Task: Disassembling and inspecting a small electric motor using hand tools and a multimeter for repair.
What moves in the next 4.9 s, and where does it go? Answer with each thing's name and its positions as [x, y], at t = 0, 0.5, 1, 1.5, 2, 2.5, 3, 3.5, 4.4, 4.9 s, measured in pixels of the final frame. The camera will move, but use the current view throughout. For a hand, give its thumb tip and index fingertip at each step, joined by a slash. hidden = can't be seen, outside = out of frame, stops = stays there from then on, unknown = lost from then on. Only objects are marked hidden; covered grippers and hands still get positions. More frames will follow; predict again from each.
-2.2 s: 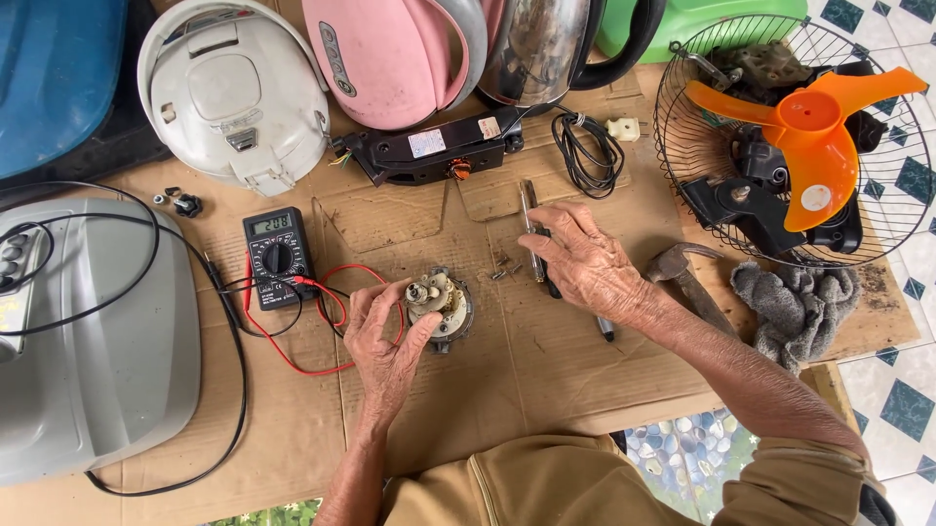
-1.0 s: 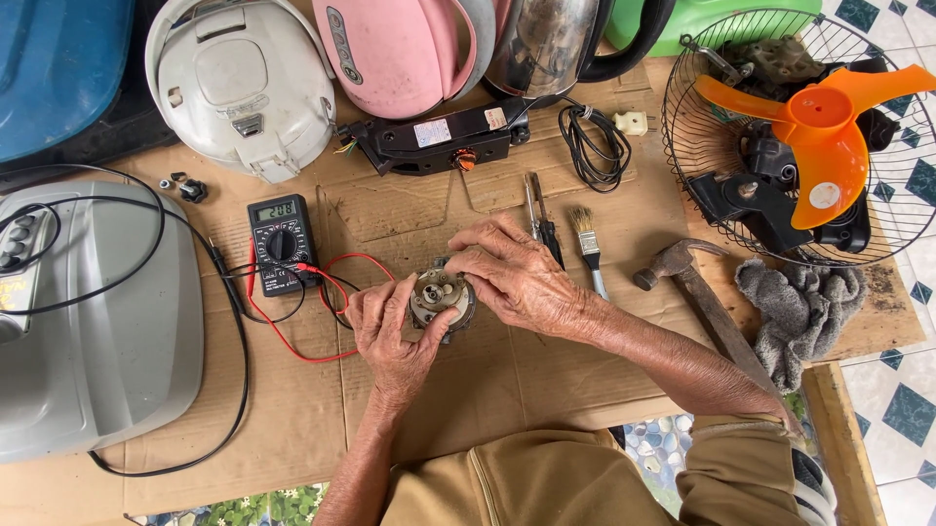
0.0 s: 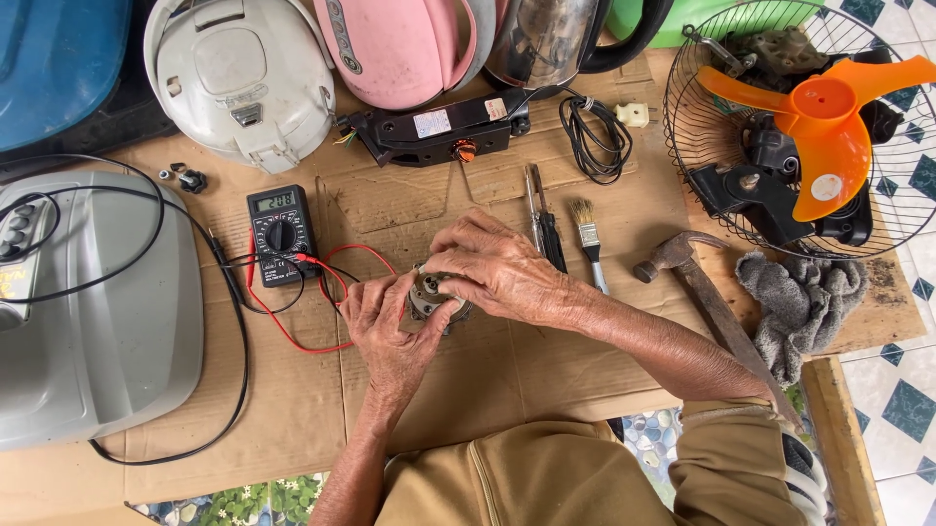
small electric motor with cream plastic housing: [434, 292] [432, 292] [431, 290] [440, 290] [450, 293] [452, 299] stops
rusty claw hammer with wooden handle: [712, 308] [712, 308] [712, 308] [712, 308] [712, 308] [719, 307] [630, 325] [523, 311] [553, 317] [540, 314]
left hand: [457, 296]/[417, 270] [457, 295]/[418, 272] [450, 295]/[413, 270] [472, 325]/[405, 268] [482, 318]/[418, 266] [476, 322]/[413, 280] [480, 327]/[423, 290] [479, 328]/[422, 288] [472, 326]/[437, 285] [471, 323]/[440, 285]
right hand: [441, 279]/[430, 270] [435, 290]/[430, 280] [431, 288]/[425, 280] [485, 275]/[469, 237] [687, 317]/[714, 291] [688, 306]/[724, 294] [608, 341]/[607, 284] [527, 329]/[526, 289] [552, 339]/[555, 300] [540, 330]/[541, 292]

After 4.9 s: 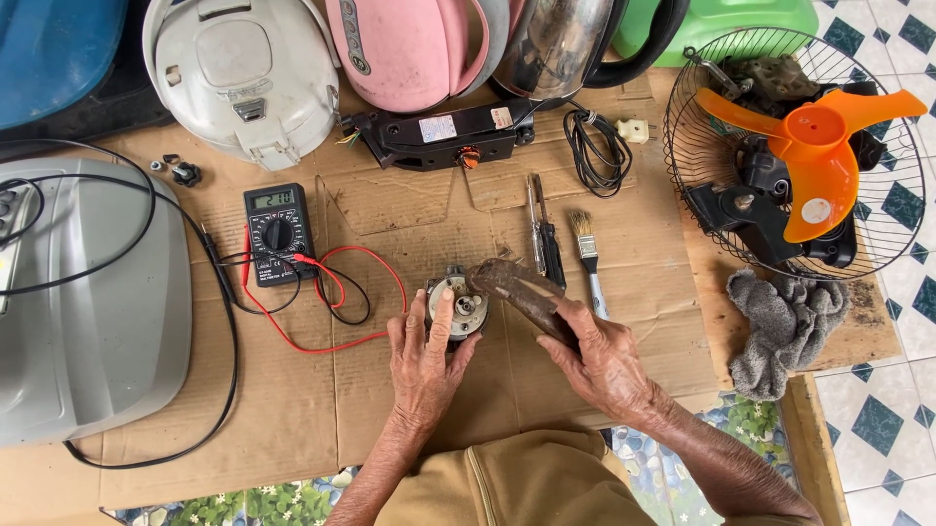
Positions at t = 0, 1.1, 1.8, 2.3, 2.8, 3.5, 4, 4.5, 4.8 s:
left hand: [477, 329]/[448, 290] [477, 329]/[419, 292] [488, 335]/[421, 283] [481, 319]/[429, 273] [485, 316]/[425, 270] [480, 316]/[439, 270] [481, 316]/[430, 269] [500, 320]/[426, 270] [509, 322]/[439, 270]
right hand: [546, 337]/[548, 300] [529, 329]/[529, 286] [562, 345]/[569, 303] [553, 351]/[561, 308] [561, 345]/[567, 306] [561, 342]/[566, 301] [562, 343]/[566, 304] [554, 338]/[564, 298] [556, 335]/[562, 296]

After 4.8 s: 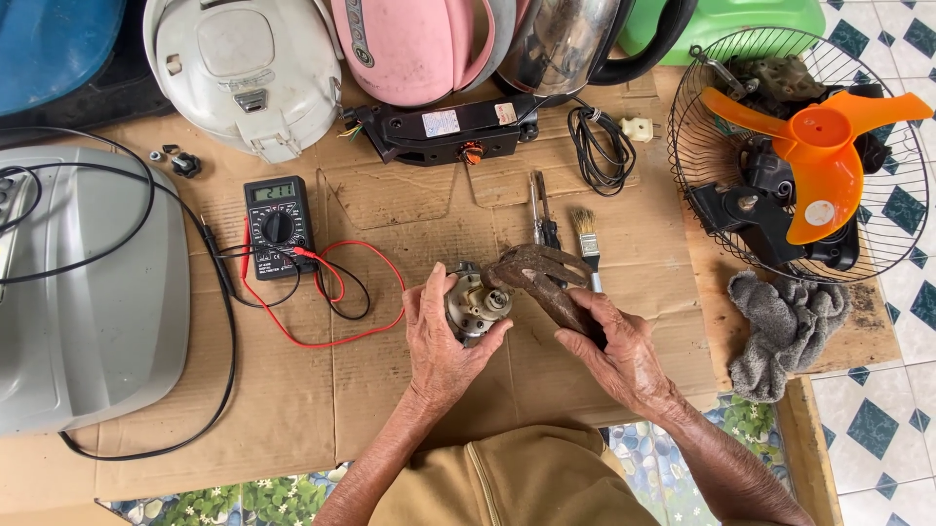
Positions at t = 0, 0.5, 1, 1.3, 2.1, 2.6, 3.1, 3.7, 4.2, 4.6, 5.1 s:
rusty claw hammer with wooden handle: [572, 314] [605, 325] [676, 322] [676, 316] [667, 307] stops
left hand: [512, 318]/[443, 264] [513, 318]/[446, 267] [519, 323]/[452, 269] [516, 322]/[457, 270] [500, 320]/[462, 274] stops
right hand: [558, 333]/[566, 294] [588, 330]/[590, 302] [678, 287]/[661, 292] [663, 285]/[673, 272] [494, 318]/[483, 279] [493, 311]/[485, 279] [501, 307]/[497, 277] stops

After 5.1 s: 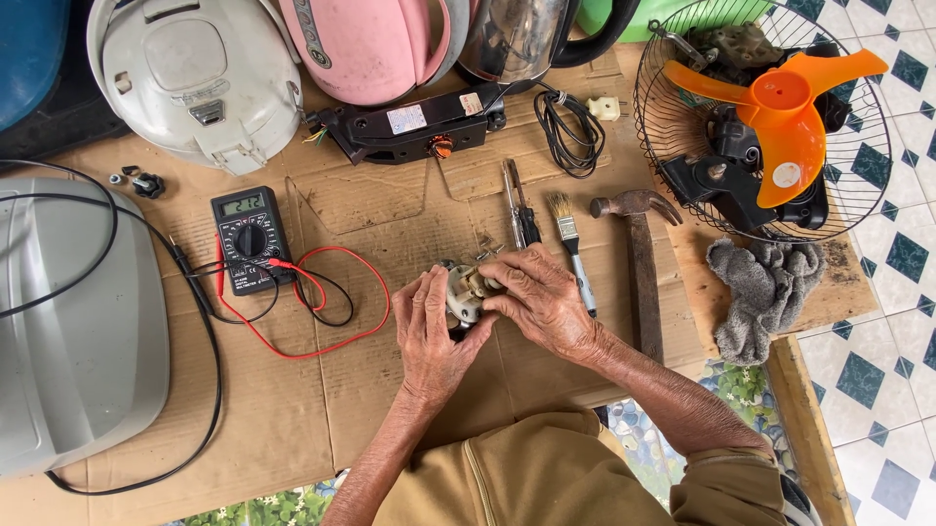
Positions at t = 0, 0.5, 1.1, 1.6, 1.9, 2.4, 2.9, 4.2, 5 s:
small electric motor with cream plastic housing: [467, 294] [466, 293] [462, 290] [448, 287] [446, 287] [440, 295] [445, 296] [433, 295] [437, 293]
rusty claw hammer with wooden handle: [645, 285] [645, 285] [645, 285] [645, 285] [656, 293] [640, 305] [550, 323] [537, 335] [542, 319]
left hand: [498, 305]/[446, 272] [496, 303]/[448, 272] [492, 301]/[435, 267] [480, 300]/[419, 263] [474, 299]/[418, 266] [466, 314]/[413, 273] [473, 317]/[421, 278] [463, 303]/[411, 275] [464, 303]/[401, 272]
right hand: [483, 297]/[481, 267] [479, 293]/[479, 268] [481, 299]/[475, 253] [632, 282]/[662, 259] [629, 289]/[663, 262] [610, 322]/[620, 269] [525, 344]/[534, 284] [543, 361]/[537, 309] [534, 338]/[523, 282]

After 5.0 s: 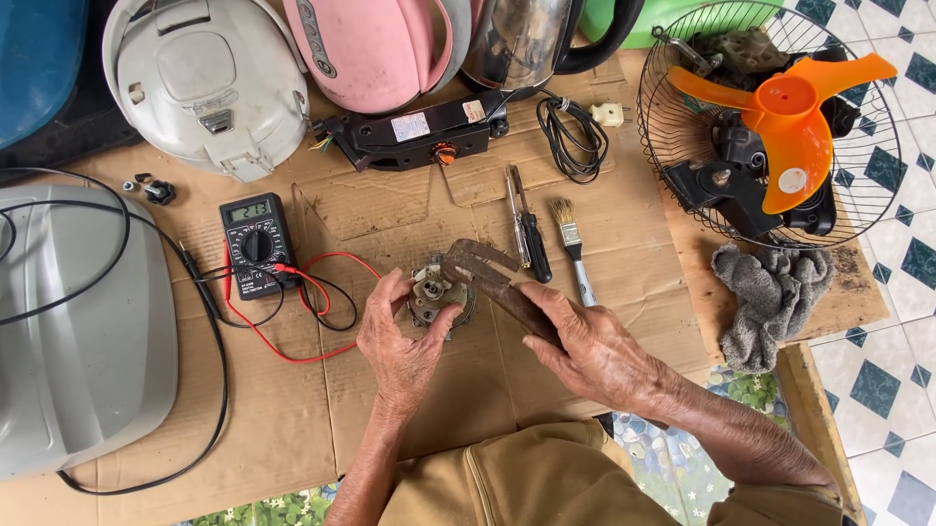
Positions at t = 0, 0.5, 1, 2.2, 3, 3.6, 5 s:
rusty claw hammer with wooden handle: [531, 313] [533, 298] [531, 300] [506, 314] [512, 305] [519, 300] [643, 266]
right hand: [531, 338]/[520, 282] [536, 327]/[526, 268] [530, 328]/[508, 266] [528, 347]/[500, 290] [533, 342]/[508, 279] [531, 342]/[510, 276] [636, 270]/[643, 224]

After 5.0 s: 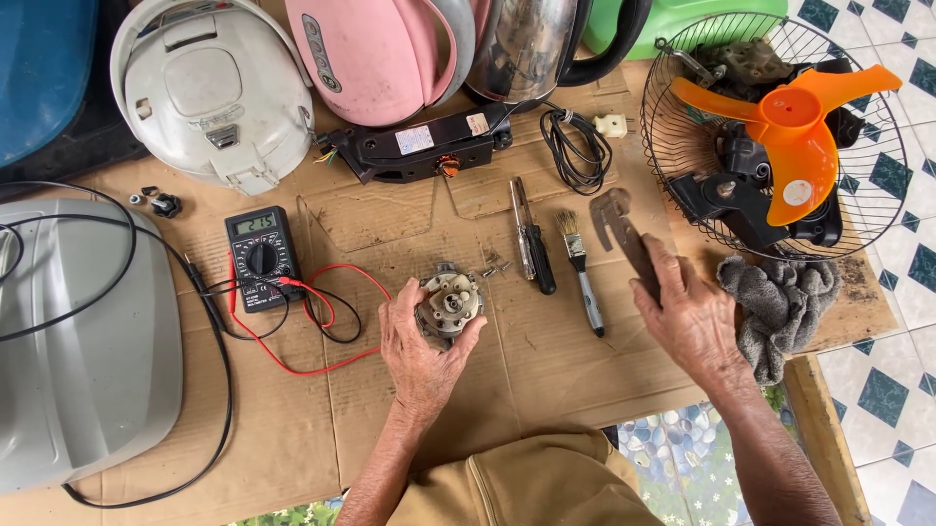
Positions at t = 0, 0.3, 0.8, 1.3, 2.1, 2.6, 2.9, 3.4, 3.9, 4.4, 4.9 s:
small electric motor with cream plastic housing: [449, 302] [453, 300] [451, 299] [453, 300] [473, 312] [473, 311] [468, 315] [441, 319] [448, 318] [435, 328] [425, 330]
rusty claw hammer with wooden handle: [649, 275] [667, 272] [665, 270] [673, 298] stops
left hand: [483, 315]/[417, 282] [486, 319]/[416, 282] [483, 320]/[419, 283] [471, 323]/[422, 275] [487, 326]/[448, 291] [476, 346]/[430, 273] [460, 333]/[428, 273] [410, 343]/[374, 293] [413, 352]/[375, 278] [402, 322]/[396, 256] [379, 324]/[389, 263]
right hand: [642, 278]/[649, 232] [656, 276]/[670, 238] [644, 274]/[674, 244] [448, 339]/[473, 258] [473, 331]/[487, 277] [482, 334]/[496, 279] [479, 341]/[492, 284] [468, 358]/[476, 301] [467, 351]/[482, 291] [452, 368]/[466, 303] [451, 360]/[462, 310]

